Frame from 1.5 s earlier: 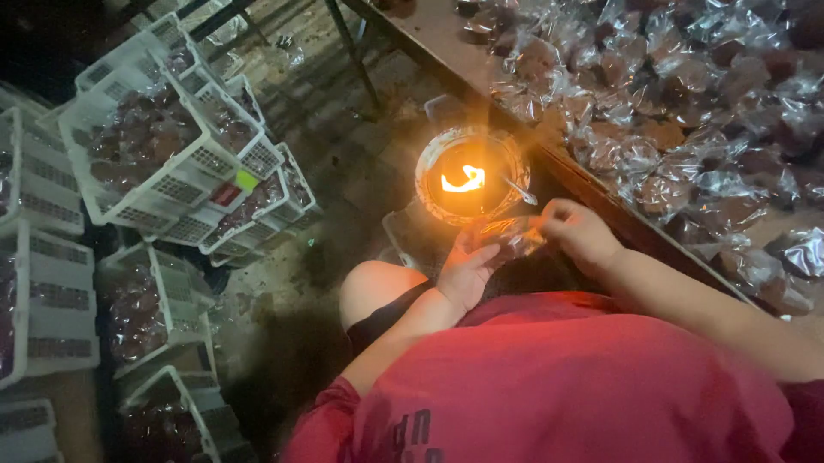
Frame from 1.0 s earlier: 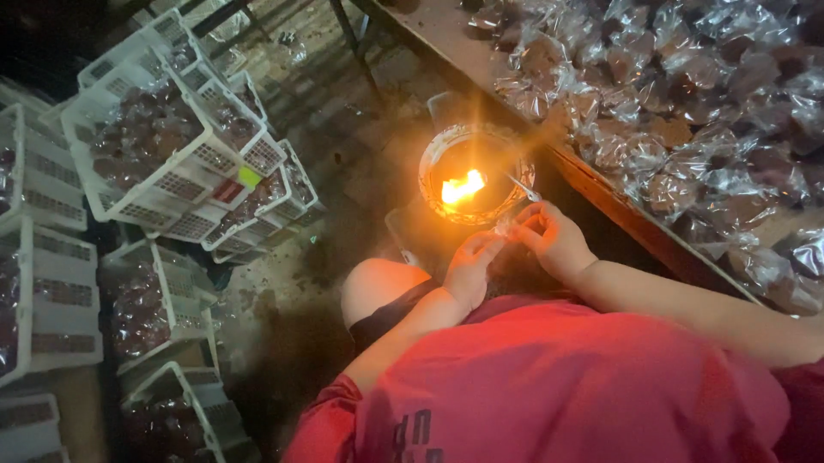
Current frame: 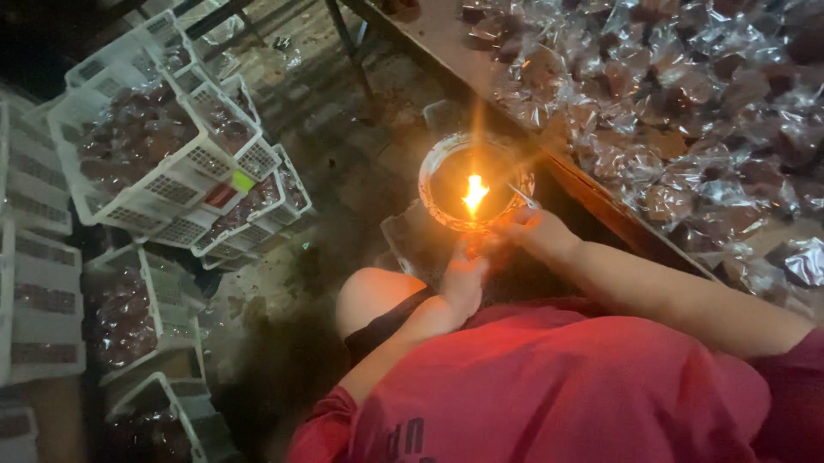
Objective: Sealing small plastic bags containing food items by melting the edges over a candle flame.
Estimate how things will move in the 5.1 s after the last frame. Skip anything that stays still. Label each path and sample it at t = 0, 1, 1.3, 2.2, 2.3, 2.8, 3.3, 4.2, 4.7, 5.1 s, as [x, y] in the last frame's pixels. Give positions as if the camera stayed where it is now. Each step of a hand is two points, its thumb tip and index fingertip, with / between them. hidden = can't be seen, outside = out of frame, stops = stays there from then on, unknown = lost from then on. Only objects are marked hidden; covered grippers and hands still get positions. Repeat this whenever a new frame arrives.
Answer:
brown food piece in clear bag: hidden [558, 215] [510, 262] [498, 245] [506, 256] hidden hidden hidden hidden hidden
brown food piece in clear bag: hidden hidden hidden hidden [629, 168] [620, 164] [588, 191] [510, 270] [499, 222] [506, 253]
left hand: [497, 257]/[486, 229] [514, 254]/[509, 237] [511, 248]/[511, 248] [501, 265]/[497, 242] [500, 265]/[500, 249] [501, 267]/[491, 256] [511, 256]/[506, 236] [499, 248]/[497, 244] [499, 244]/[489, 227] [500, 267]/[501, 240]
right hand: [491, 230]/[497, 235] [548, 198]/[566, 192] [507, 235]/[513, 250] [512, 227]/[503, 231] [516, 239]/[512, 240] [612, 174]/[617, 155] [601, 171]/[581, 174] [495, 243]/[501, 248] [493, 207]/[497, 205] [506, 240]/[512, 243]

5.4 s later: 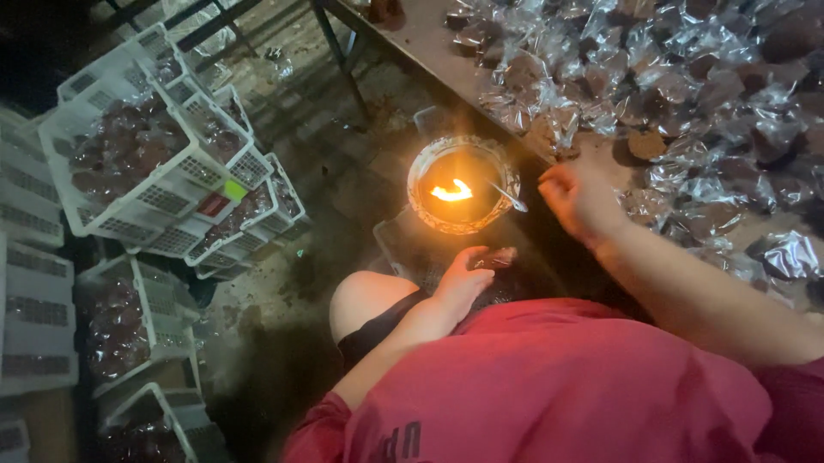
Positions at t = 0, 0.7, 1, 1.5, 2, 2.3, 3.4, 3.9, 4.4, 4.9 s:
unwrapped round brown food piece: [646, 144] [703, 84] [768, 25] stops
brown food piece in clear bag: hidden hidden hidden [731, 137] [508, 247] [497, 267] [493, 258] hidden hidden hidden
brown food piece in clear bag: hidden hidden hidden hidden hidden hidden hidden [636, 144] [517, 225] [492, 269]
left hand: [491, 278]/[484, 250] [483, 269]/[480, 256] [487, 266]/[485, 254] [496, 260]/[493, 248] [495, 256]/[492, 236] [492, 251]/[490, 248] [492, 270]/[489, 248] [487, 269]/[483, 256] [497, 257]/[491, 234] [485, 251]/[487, 248]
right hand: [546, 185]/[545, 175] [726, 99]/[736, 97] [680, 133]/[729, 127] [712, 143]/[733, 137] [513, 223]/[516, 229] [497, 241]/[498, 240] [489, 236]/[496, 248] [637, 170]/[639, 124] [519, 219]/[520, 210] [479, 265]/[480, 272]

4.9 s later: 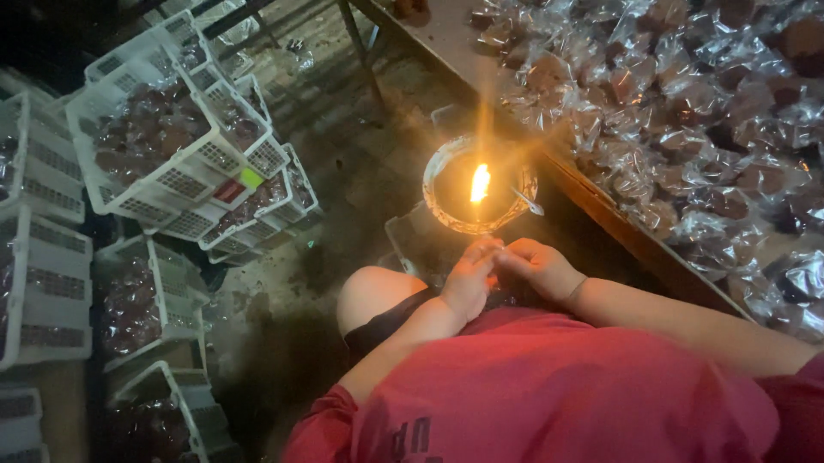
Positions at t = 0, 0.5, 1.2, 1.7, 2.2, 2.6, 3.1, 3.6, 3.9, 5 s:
brown food piece in clear bag: [503, 270] [498, 220] [519, 254] hidden hidden hidden hidden hidden hidden hidden
brown food piece in clear bag: hidden hidden [630, 173] [627, 164] [511, 249] [512, 255] [489, 266] [501, 226] [508, 261] hidden
left hand: [498, 252]/[500, 248] [498, 249]/[488, 232] [510, 272]/[506, 258] [505, 260]/[505, 253] [521, 275]/[514, 243] [503, 254]/[504, 248] [476, 235]/[478, 244] [510, 257]/[500, 238] [508, 275]/[505, 261] [521, 272]/[515, 241]
right hand: [491, 265]/[491, 272] [499, 210]/[504, 214] [528, 227]/[528, 218] [642, 158]/[649, 158] [515, 255]/[525, 244] [512, 258]/[521, 194] [488, 258]/[493, 253] [500, 216]/[506, 232] [509, 250]/[514, 237] [519, 271]/[514, 247]

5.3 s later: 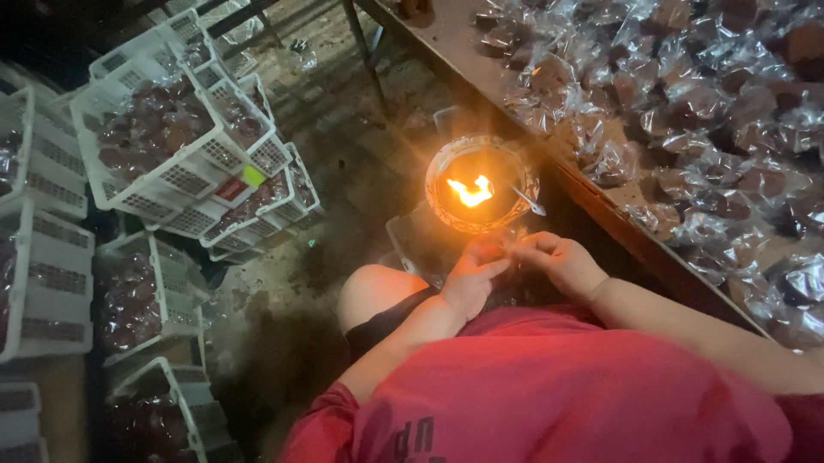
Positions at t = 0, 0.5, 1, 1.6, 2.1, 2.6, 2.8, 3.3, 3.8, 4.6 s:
brown food piece in clear bag: [512, 253] [493, 259] [499, 246] hidden hidden hidden hidden hidden hidden hidden
brown food piece in clear bag: [612, 159] [612, 159] [612, 159] [608, 161] [514, 237] [519, 269] [522, 274] [521, 275] [496, 221] [501, 258]
left hand: [513, 255]/[505, 242] [472, 235]/[471, 237] [501, 263]/[501, 242] [511, 279]/[490, 252] [528, 281]/[508, 229] [532, 279]/[527, 266] [521, 271]/[519, 265] [518, 259]/[519, 253] [498, 246]/[488, 226] [505, 272]/[495, 251]
right hand: [509, 251]/[517, 253] [491, 252]/[495, 260] [497, 227]/[511, 242] [608, 184]/[618, 128] [514, 233]/[522, 205] [510, 258]/[530, 274] [517, 266]/[509, 251] [517, 249]/[518, 246] [501, 212]/[504, 217] [571, 206]/[569, 194]

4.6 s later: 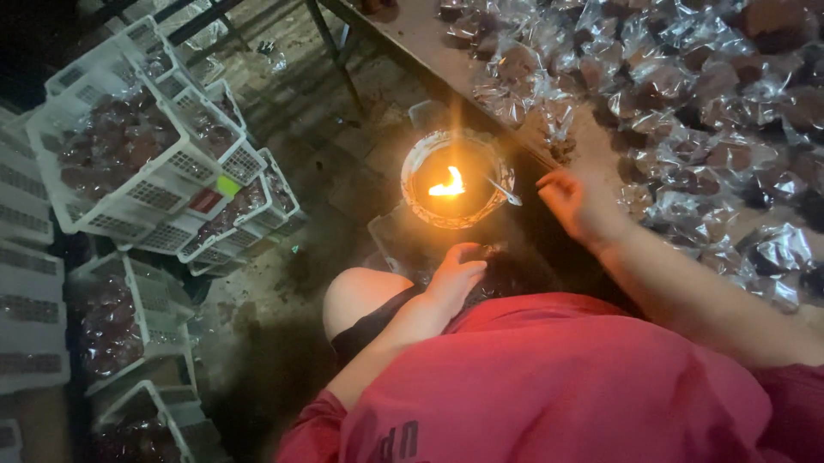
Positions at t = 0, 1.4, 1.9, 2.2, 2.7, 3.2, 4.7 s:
brown food piece in clear bag: hidden [495, 256] [481, 250] [484, 222] [501, 263] hidden hidden
brown food piece in clear bag: hidden hidden hidden hidden hidden [649, 121] [485, 215]
left hand: [487, 265]/[476, 244] [484, 244]/[489, 244] [448, 232]/[446, 232] [474, 241]/[468, 232] [498, 268]/[491, 253] [485, 262]/[484, 251] [463, 234]/[459, 230]
right hand: [546, 194]/[543, 182] [496, 236]/[502, 247] [479, 233]/[486, 234] [482, 206]/[487, 206] [513, 211]/[512, 206] [645, 130]/[641, 112] [483, 201]/[491, 210]

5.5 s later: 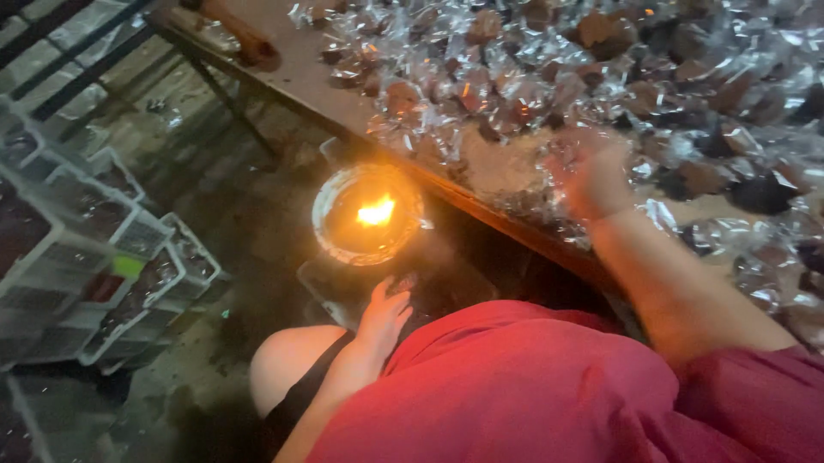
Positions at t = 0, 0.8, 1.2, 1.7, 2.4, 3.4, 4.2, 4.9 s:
brown food piece in clear bag: hidden [573, 145] [604, 126] [593, 135] [532, 198] [535, 193] [431, 270] [421, 282]
left hand: [409, 296]/[392, 279] [416, 287]/[406, 283] [417, 284]/[406, 281] [414, 290]/[404, 289] [424, 281]/[436, 290] [436, 275]/[442, 288] [430, 278]/[425, 259] [416, 267]/[421, 264]
right hand: [578, 141]/[571, 137] [566, 152]/[586, 147] [603, 133]/[600, 118] [598, 134]/[599, 137] [522, 213]/[521, 196] [542, 190]/[556, 165] [435, 272]/[441, 234] [421, 274]/[424, 272]

